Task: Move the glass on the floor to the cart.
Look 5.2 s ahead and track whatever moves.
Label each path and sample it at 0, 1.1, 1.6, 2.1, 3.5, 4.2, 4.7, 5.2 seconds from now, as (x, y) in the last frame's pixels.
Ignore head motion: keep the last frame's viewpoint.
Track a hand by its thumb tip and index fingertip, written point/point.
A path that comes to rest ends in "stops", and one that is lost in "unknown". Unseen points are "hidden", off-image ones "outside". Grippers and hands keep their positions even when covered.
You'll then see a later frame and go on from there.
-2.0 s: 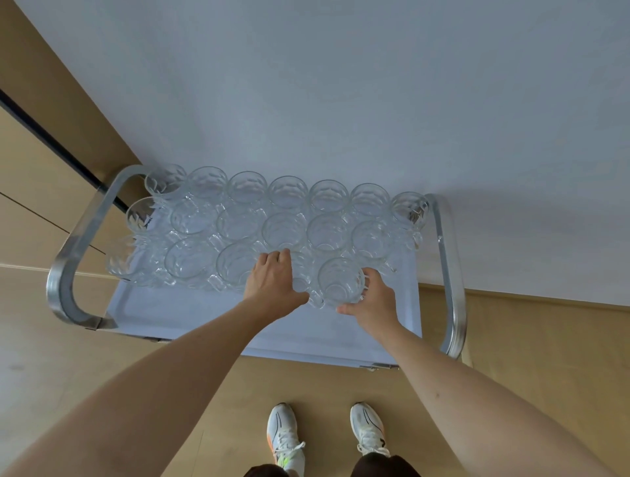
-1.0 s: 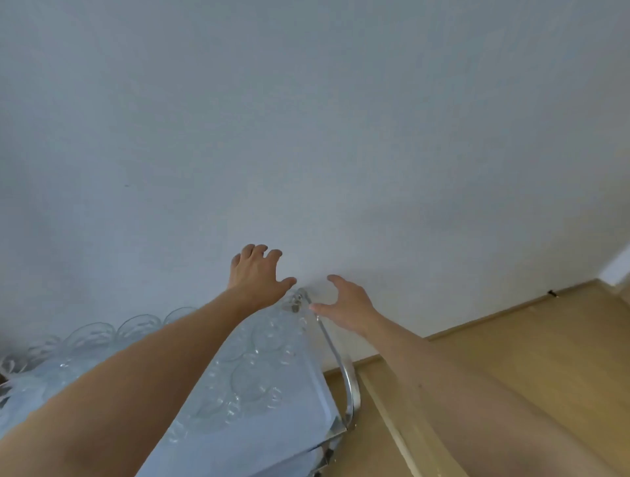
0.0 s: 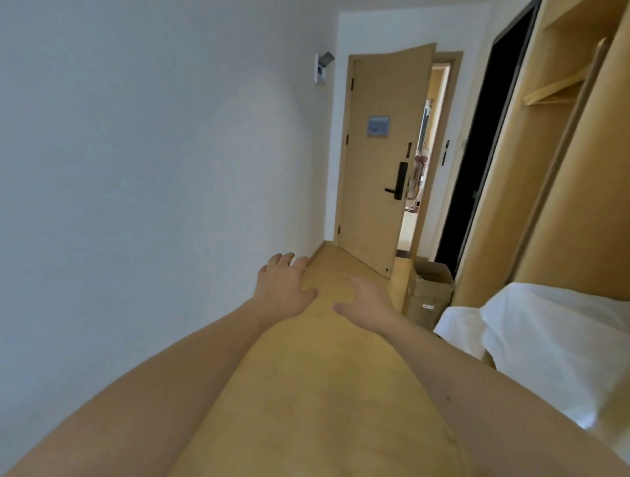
left hand: (317, 288)/(304, 258) (340, 233)/(339, 221) (357, 233)/(355, 224) (367, 229)/(364, 223) (379, 244)/(375, 244) (378, 281)/(373, 283) (380, 302)/(376, 306) (381, 306)/(381, 308)
right hand: (333, 303)/(343, 275) (353, 244)/(369, 234) (372, 244)/(384, 239) (381, 237)/(389, 235) (387, 251)/(394, 255) (384, 286)/(386, 291) (381, 305)/(384, 309) (380, 309)/(379, 309)

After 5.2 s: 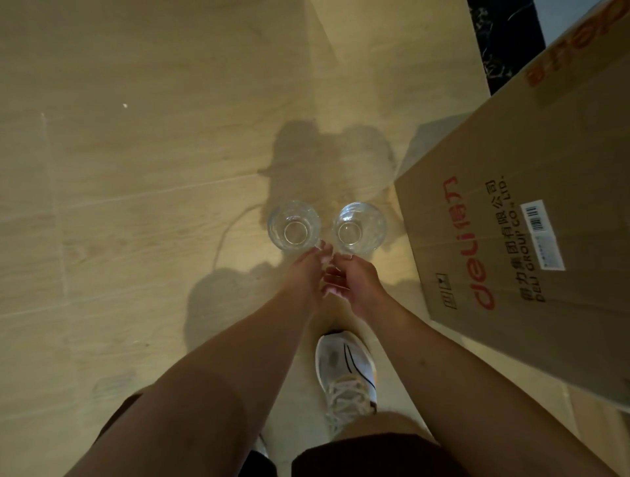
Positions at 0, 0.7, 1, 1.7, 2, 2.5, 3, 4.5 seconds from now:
clear glass mug: (294, 226) (261, 157) hidden hidden hidden hidden hidden hidden
clear glass mug: (358, 228) (421, 188) hidden hidden hidden hidden hidden hidden
left hand: (335, 246)/(333, 247) (292, 235)/(314, 236) unknown
right hand: (332, 257)/(328, 261) (407, 253)/(408, 274) unknown

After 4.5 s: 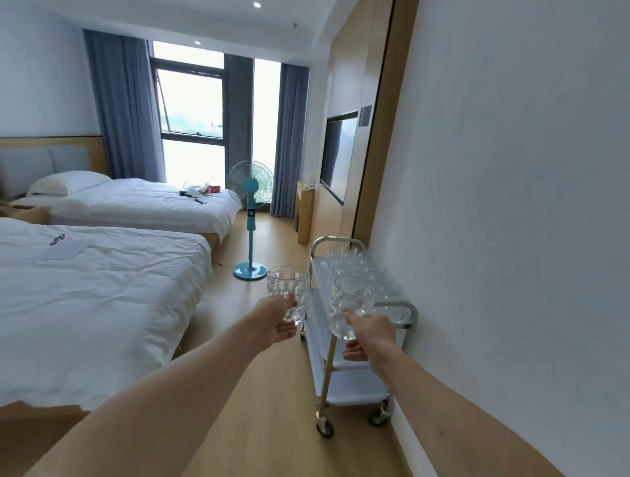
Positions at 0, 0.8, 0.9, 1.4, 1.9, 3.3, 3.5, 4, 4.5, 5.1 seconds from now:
clear glass mug: (287, 290) (236, 249) (233, 246) (250, 245) (286, 253) (328, 276) (329, 277) (331, 279) (327, 272) (323, 255)
clear glass mug: (351, 305) (279, 263) (274, 261) (276, 254) (308, 264) (351, 290) (354, 292) stops
left hand: (292, 295)/(298, 308) (238, 250)/(241, 259) (235, 248)/(237, 256) (250, 246)/(252, 254) (285, 254)/(286, 260) (321, 279)/(320, 282) (322, 280)/(321, 283) (322, 283)/(321, 286) (319, 276)/(318, 278) (310, 260)/(313, 260)
right hand: (342, 310)/(350, 327) (269, 262)/(278, 272) (264, 262)/(273, 270) (272, 261)/(272, 262) (304, 272)/(302, 272) (340, 300)/(337, 299) (342, 302)/(340, 302) (343, 299)/(350, 307) (332, 262)/(342, 281) (316, 250)/(334, 255)

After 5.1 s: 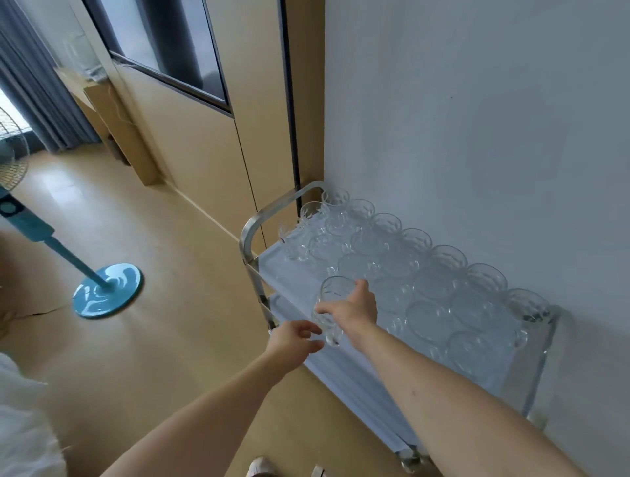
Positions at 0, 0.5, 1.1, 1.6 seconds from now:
clear glass mug: (336, 303) (290, 262) (273, 251) (270, 249)
left hand: (322, 341)/(320, 331) (261, 280)/(257, 265) (251, 266)/(252, 251) (258, 266)/(261, 250)
right hand: (315, 306)/(352, 283) (269, 270)/(306, 248) (259, 262)/(290, 240) (256, 261)/(285, 238)

